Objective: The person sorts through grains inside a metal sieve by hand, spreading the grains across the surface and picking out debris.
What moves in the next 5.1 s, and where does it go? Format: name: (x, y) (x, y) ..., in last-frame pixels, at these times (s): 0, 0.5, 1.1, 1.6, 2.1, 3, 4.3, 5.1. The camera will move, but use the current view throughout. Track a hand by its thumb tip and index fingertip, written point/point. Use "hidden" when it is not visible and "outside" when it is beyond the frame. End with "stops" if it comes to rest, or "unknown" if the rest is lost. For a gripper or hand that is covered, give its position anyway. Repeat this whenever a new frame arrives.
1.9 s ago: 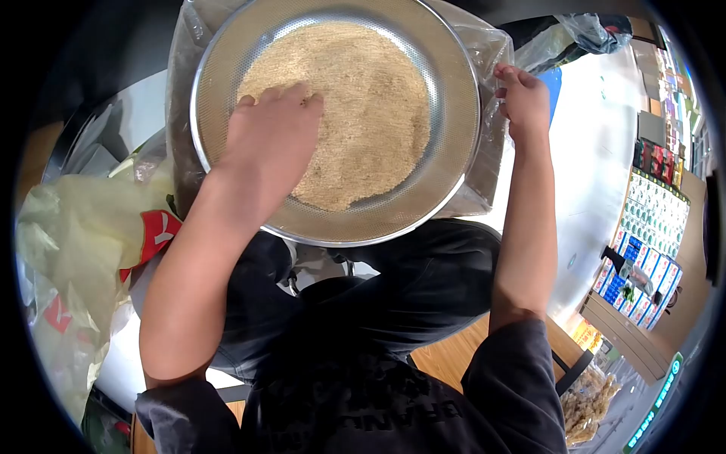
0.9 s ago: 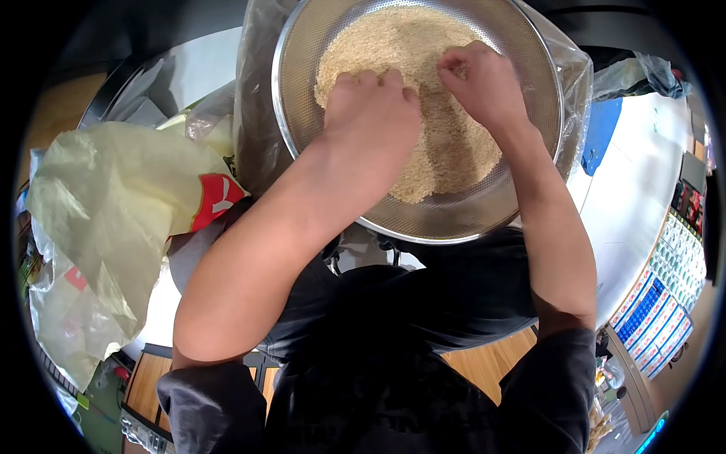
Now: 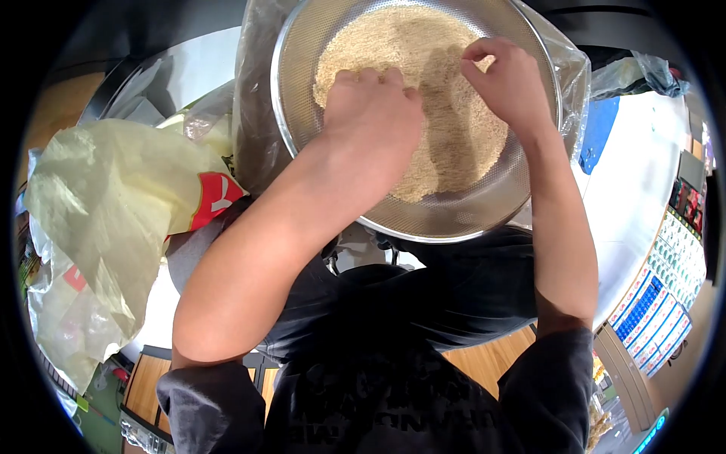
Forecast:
left hand: (383, 123)/(399, 94) (396, 135)/(409, 106) (411, 146)/(435, 115) (401, 158)/(422, 126) (400, 144)/(430, 113) (414, 149)/(430, 117) (406, 149)/(429, 117) (406, 151)/(425, 123)
right hand: (467, 65)/(468, 58) (572, 130)/(570, 127) (521, 109)/(518, 104) (516, 112)/(515, 103) (512, 108)/(513, 104) (551, 109)/(549, 106) (520, 114)/(500, 104) (510, 113)/(507, 108)

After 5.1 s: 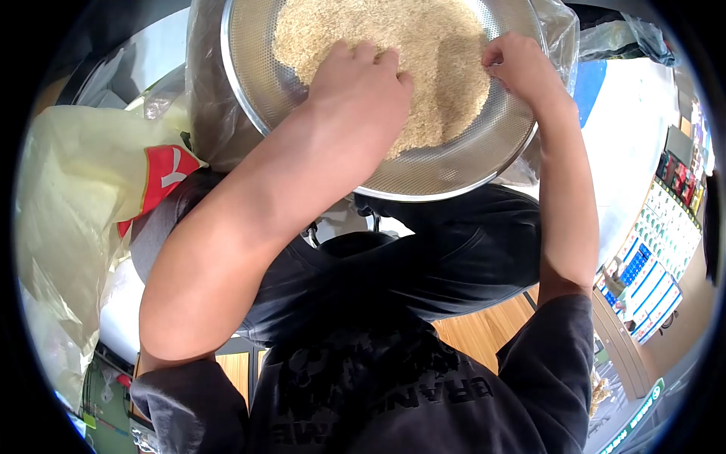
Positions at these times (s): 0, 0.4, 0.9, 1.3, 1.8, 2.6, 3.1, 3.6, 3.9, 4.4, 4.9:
round metal sieve: (383, 60) (383, 60) (383, 60) (383, 60) (383, 60) (383, 60) (383, 60) (400, 43) (418, 43) (421, 49) (422, 51)
pile of pale grains: (381, 59) (381, 59) (381, 59) (381, 59) (381, 59) (380, 47) (389, 47) (399, 34) (420, 38) (431, 44) (429, 50)
left hand: (377, 104)/(399, 73) (365, 104)/(397, 73) (367, 101)/(395, 72) (363, 104)/(392, 75) (361, 105)/(394, 74) (372, 102)/(397, 69) (417, 112)/(437, 87) (474, 115)/(488, 85) (477, 105)/(492, 74) (484, 84)/(491, 69) (484, 63)/(489, 58)
right hand: (493, 65)/(490, 59) (496, 66)/(492, 60) (496, 62)/(494, 57) (497, 59)/(492, 57) (491, 64)/(490, 59) (508, 56)/(507, 58) (520, 75)/(510, 70) (535, 82)/(540, 75) (547, 90)/(549, 82) stops

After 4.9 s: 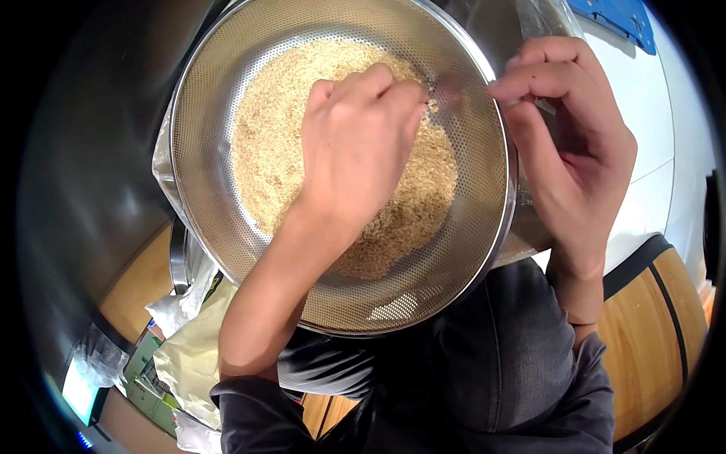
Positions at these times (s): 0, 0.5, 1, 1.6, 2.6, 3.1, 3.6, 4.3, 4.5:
left hand: (417, 105)/(416, 95) (401, 102)/(403, 88) (407, 98)/(403, 88) (412, 98)/(404, 88) (397, 105)/(394, 95) (403, 100)/(409, 91) (405, 97)/(401, 99) (409, 102)/(403, 95) (411, 104)/(403, 98)
right hand: (521, 104)/(503, 90) (516, 106)/(498, 93) (513, 106)/(503, 96) (518, 110)/(502, 95) (487, 119)/(479, 105) (486, 122)/(478, 108) (491, 116)/(480, 95) stops

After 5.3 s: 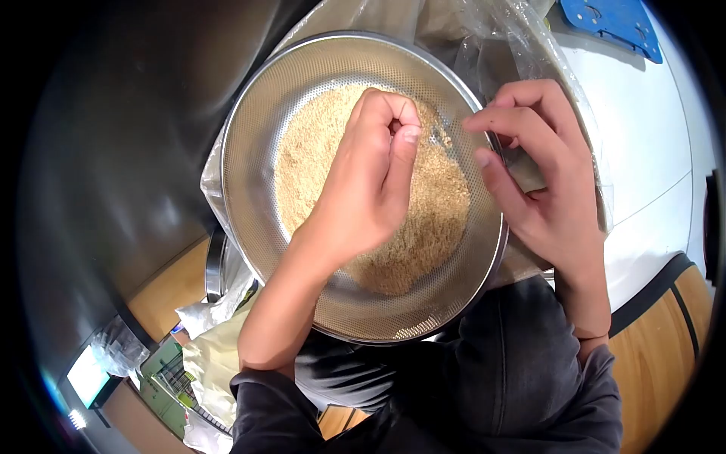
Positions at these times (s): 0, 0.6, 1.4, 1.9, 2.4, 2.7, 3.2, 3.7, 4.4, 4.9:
left hand: (418, 134)/(417, 129) (436, 86)/(437, 72) (442, 149)/(442, 141) (434, 150)/(433, 142) (436, 145)/(433, 141) (436, 144)/(426, 140) (404, 128)/(410, 134) (487, 93)/(478, 76) (387, 107)/(387, 96) (440, 131)/(448, 101)
right hand: (489, 153)/(476, 126) (537, 118)/(530, 74) (500, 142)/(483, 132) (496, 147)/(480, 132) (502, 142)/(486, 131) (493, 143)/(483, 128) (502, 147)/(487, 135) (527, 128)/(543, 56) (577, 119)/(598, 59) (553, 126)/(552, 82)

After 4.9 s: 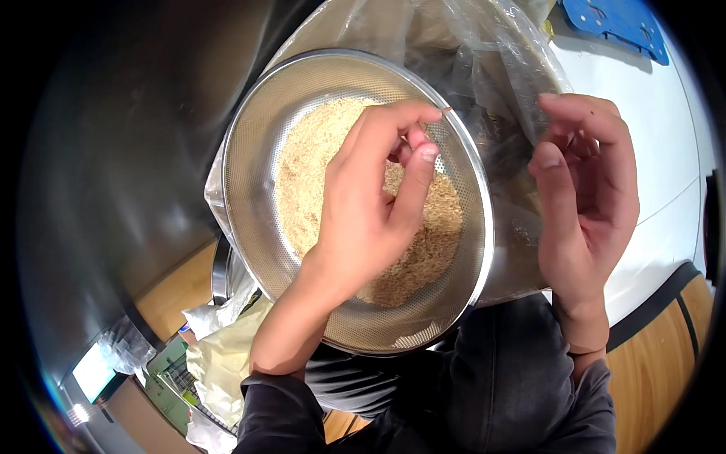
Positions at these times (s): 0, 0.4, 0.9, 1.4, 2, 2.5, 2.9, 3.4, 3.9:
pile of pale grains: (369, 202) (369, 202) (354, 208) (342, 215) (337, 223) stops
left hand: (427, 152)/(435, 120) (427, 153)/(440, 84) (345, 285)/(326, 242) (381, 286)/(349, 235) (371, 296)/(341, 246) (375, 296)/(353, 242) unknown
right hand: (543, 148)/(542, 100) (540, 150)/(531, 110) (400, 184)/(366, 172) (367, 154)/(368, 146) (378, 153)/(377, 136) (369, 157)/(368, 142) stops

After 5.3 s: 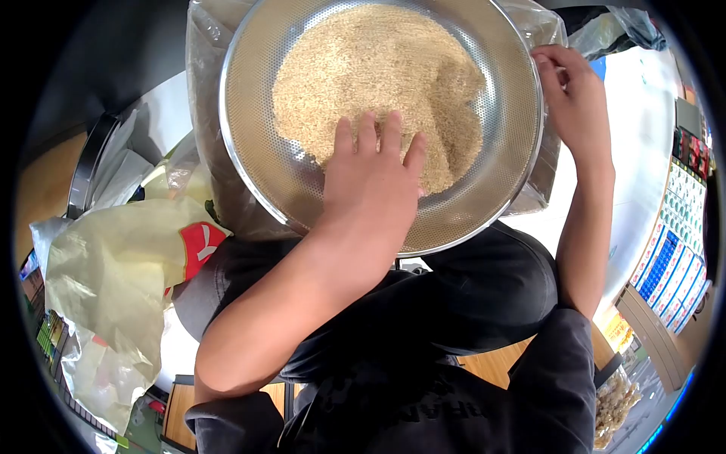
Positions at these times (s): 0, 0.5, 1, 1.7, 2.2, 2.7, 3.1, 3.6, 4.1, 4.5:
left hand: (418, 182)/(419, 130) (401, 176)/(407, 123) (389, 188)/(384, 136) (374, 207)/(374, 174) (370, 197)/(371, 141) (369, 202)/(368, 144) (371, 206)/(369, 147) (370, 203)/(369, 144) (370, 203)/(369, 148) (380, 185)/(377, 143)
right hand: (540, 60)/(539, 53) (433, 90)/(411, 63) (469, 95)/(447, 67) (434, 129)/(404, 120) (408, 132)/(402, 128) (403, 135)/(400, 127) (397, 139)/(399, 128) (396, 133)/(401, 127) (408, 127)/(409, 123) (541, 99)/(530, 99)

